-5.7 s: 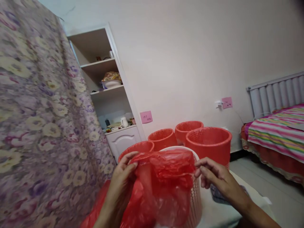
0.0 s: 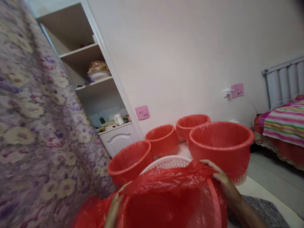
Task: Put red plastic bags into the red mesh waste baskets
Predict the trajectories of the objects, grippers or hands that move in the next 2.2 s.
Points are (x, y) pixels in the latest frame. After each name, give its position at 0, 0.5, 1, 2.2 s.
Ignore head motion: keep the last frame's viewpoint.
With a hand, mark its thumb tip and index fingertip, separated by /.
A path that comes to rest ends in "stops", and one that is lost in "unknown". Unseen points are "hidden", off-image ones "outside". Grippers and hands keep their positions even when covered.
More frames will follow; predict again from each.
red plastic bag: (171, 196) (171, 196) (172, 192) (180, 182)
white mesh waste basket: (169, 184) (169, 184) (169, 184) (178, 185)
right hand: (208, 174)/(200, 162) (198, 172)/(193, 163) (206, 172)/(197, 165) (203, 168)/(200, 165)

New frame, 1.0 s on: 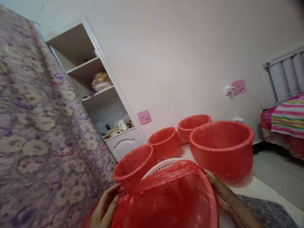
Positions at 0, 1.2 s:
red plastic bag: (172, 196) (180, 186)
white mesh waste basket: (169, 187) (179, 189)
left hand: (120, 194)/(119, 186) (172, 156)/(170, 160)

